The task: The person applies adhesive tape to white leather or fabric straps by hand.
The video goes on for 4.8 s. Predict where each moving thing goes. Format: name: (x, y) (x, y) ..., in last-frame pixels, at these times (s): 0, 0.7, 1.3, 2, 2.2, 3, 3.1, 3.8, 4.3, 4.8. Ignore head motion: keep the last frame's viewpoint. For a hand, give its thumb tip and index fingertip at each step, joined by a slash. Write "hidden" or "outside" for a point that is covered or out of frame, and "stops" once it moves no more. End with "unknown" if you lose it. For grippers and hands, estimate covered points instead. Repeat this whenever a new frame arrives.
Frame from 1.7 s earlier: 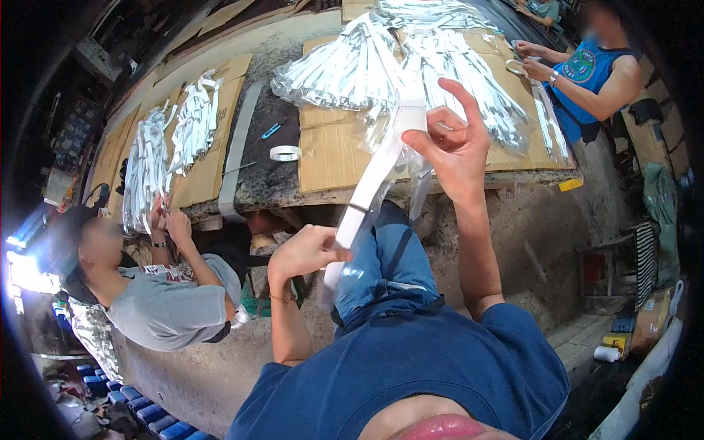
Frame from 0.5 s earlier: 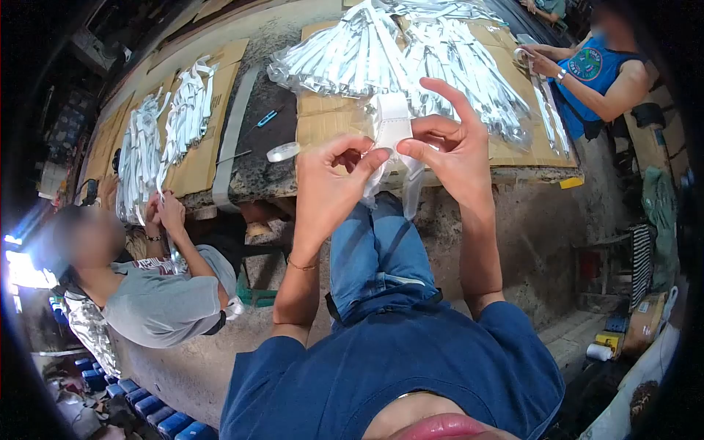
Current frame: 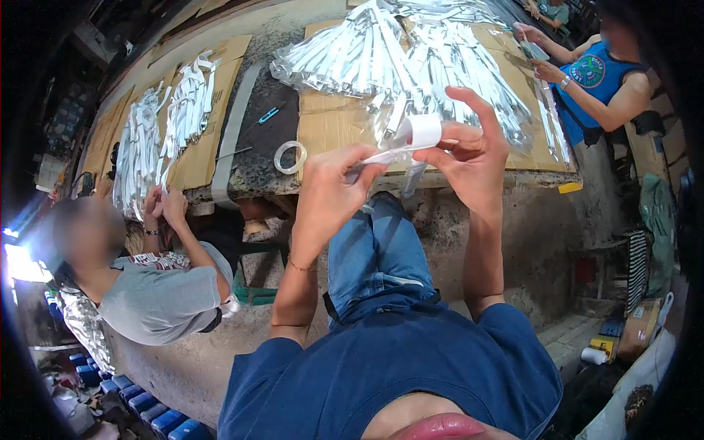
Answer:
white Y-shaped strap in clear plastic sleeves: (405, 143) (421, 171) (404, 153) (403, 147) (405, 147) (401, 149) (402, 149) (410, 142) (411, 143) (406, 155)
left hand: (375, 171)/(374, 155) (401, 182)/(401, 166) (398, 168)/(392, 153) (403, 153)/(395, 133) (402, 153)/(394, 134) (404, 149)/(391, 131) (399, 144)/(382, 122) (395, 147)/(391, 142) (401, 150)/(391, 100) (400, 160)/(413, 157)
right hand: (415, 150)/(443, 86) (423, 167)/(461, 114) (413, 169)/(437, 89) (425, 142)/(454, 85) (424, 152)/(440, 106) (412, 142)/(421, 103) (413, 142)/(426, 98) (423, 134)/(446, 89) (421, 136)/(447, 79) (411, 133)/(434, 73)

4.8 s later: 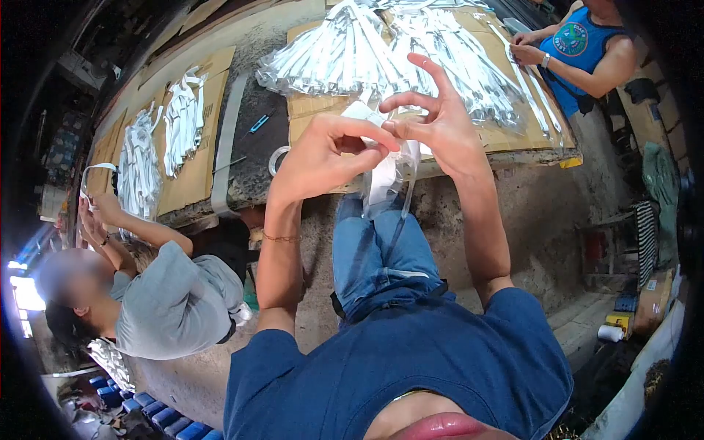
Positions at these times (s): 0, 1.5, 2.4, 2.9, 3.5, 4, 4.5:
white Y-shaped strap in clear plastic sleeves: (385, 148) (380, 147) (378, 150) (390, 162) (400, 136) (400, 122) (385, 116)
left hand: (379, 155)/(393, 149) (363, 147)/(373, 139) (368, 149)/(375, 133) (377, 171)/(390, 161) (392, 156)/(385, 139) (397, 152)/(392, 135) (355, 121)/(347, 60)
right hand: (387, 126)/(406, 63) (404, 146)/(397, 142) (387, 150)/(390, 138) (395, 170)/(388, 140) (403, 140)/(402, 126) (402, 127)/(397, 114) (397, 106)/(368, 76)

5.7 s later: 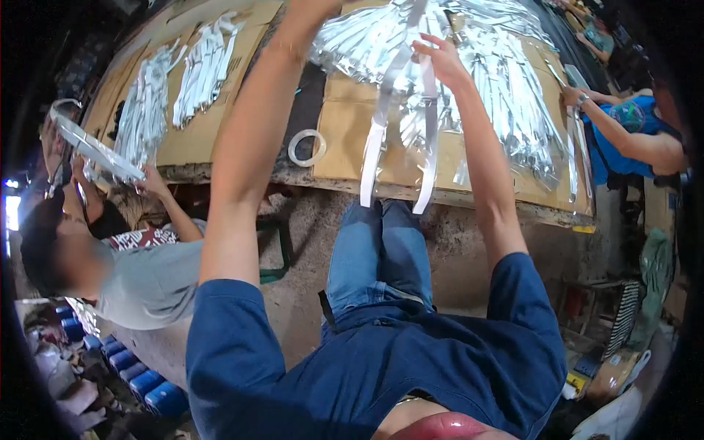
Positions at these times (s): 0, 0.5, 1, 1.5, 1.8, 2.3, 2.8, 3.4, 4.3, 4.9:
white Y-shaped strap in clear plastic sleeves: (405, 71) (413, 111) (423, 121) (418, 85) (400, 74) (399, 95) stops
roll of clear adhesive tape: (307, 147) (307, 147) (308, 145) (308, 145) (306, 145) (298, 140) (350, 290) hidden hidden hidden
left hand: outside (333, 150)/(320, 140) (328, 144)/(317, 138) (328, 147)/(318, 141) (327, 146)/(316, 142) (318, 140)/(310, 141) (357, 285)/(358, 280) (346, 297)/(344, 294) (339, 283)/(338, 280) (369, 266)/(366, 263)
right hand: (413, 44)/(414, 39) (349, 122)/(343, 109) (433, 111)/(444, 105) (417, 49)/(422, 49) (378, 37)/(388, 27) (338, 132)/(337, 131) (370, 278)/(369, 269) (374, 227)/(377, 219) (377, 248)/(378, 237) (377, 267)/(380, 260)

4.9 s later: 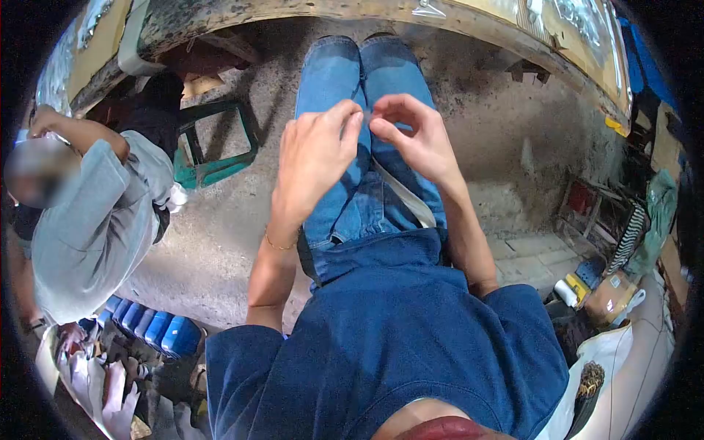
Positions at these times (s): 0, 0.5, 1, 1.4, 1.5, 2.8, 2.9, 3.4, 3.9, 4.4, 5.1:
roll of clear adhesive tape: hidden hidden (350, 81) (353, 80) (351, 82) outside outside outside stops
left hand: (359, 115)/(353, 113) (352, 113)/(343, 110) (359, 75)/(336, 65) (361, 77)/(334, 70) (359, 77)/(334, 70) outside outside outside unknown
right hand: (374, 119)/(376, 108) (373, 103)/(365, 101) (380, 71)/(378, 69) (378, 74)/(378, 72) (380, 74)/(380, 73) outside outside outside outside outside unknown

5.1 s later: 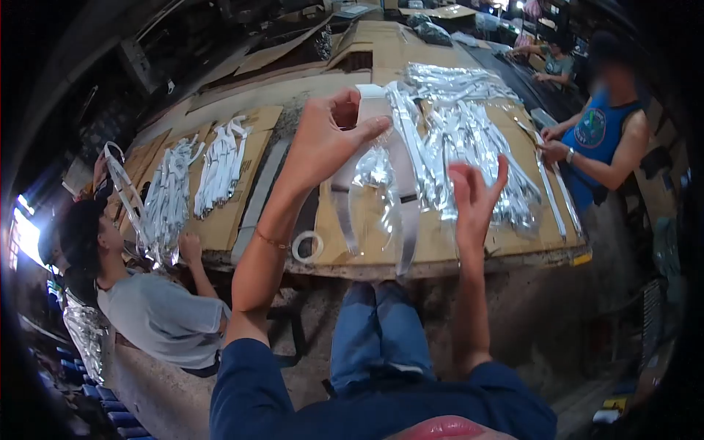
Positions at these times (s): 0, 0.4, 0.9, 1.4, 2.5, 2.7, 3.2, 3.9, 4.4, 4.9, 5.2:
white Y-shaped strap in clear plastic sleeves: (374, 143) (391, 237) (383, 268) (387, 292) (381, 279) (382, 277) (388, 281) (384, 286) (380, 288) (381, 289) (377, 285)
left hand: (389, 123)/(380, 113) (381, 236)/(380, 220) (383, 270)/(378, 270) (377, 293)/(394, 260) (364, 266)/(371, 256) (363, 267)/(367, 256) (370, 285)/(381, 270) (365, 292)/(382, 288) (369, 282)/(382, 281) (360, 281)/(373, 275) (354, 278)/(369, 276)
right hand: (451, 179)/(490, 156) (410, 226)/(475, 139) (392, 271)/(457, 168) (391, 290)/(438, 178) (399, 282)/(397, 268) (401, 280)/(405, 253) (381, 298)/(418, 216) (422, 278)/(445, 229) (391, 293)/(418, 239) (420, 308)/(406, 294) (394, 295)/(390, 288)

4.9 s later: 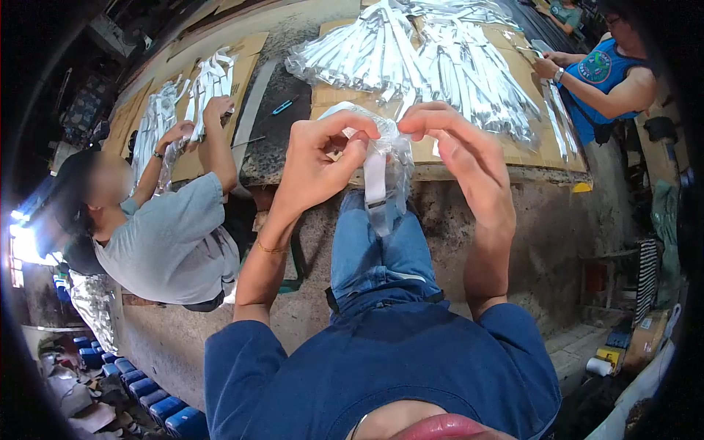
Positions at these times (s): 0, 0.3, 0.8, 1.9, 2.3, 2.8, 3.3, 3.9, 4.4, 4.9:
white Y-shaped strap in clear plastic sleeves: (382, 152) (375, 151) (375, 150) (378, 143) (385, 141) (390, 119) (395, 70) (369, 69) (362, 86) (362, 86)
left hand: (360, 140)/(373, 135) (352, 138)/(369, 135) (360, 137)/(374, 130) (373, 143)/(376, 100) (380, 150)/(364, 85) (390, 136)/(391, 131) (381, 186)/(384, 197) (343, 181)/(348, 183) (313, 158)/(303, 145) (301, 160)/(295, 160)
right hand: (428, 146)/(410, 133) (398, 144)/(393, 136) (384, 140)/(387, 132) (386, 150)/(397, 134) (391, 141)/(396, 140) (395, 111)/(394, 106) (393, 38)/(399, 27) (371, 49)/(383, 41) (325, 138)/(321, 134) (319, 140)/(314, 140)

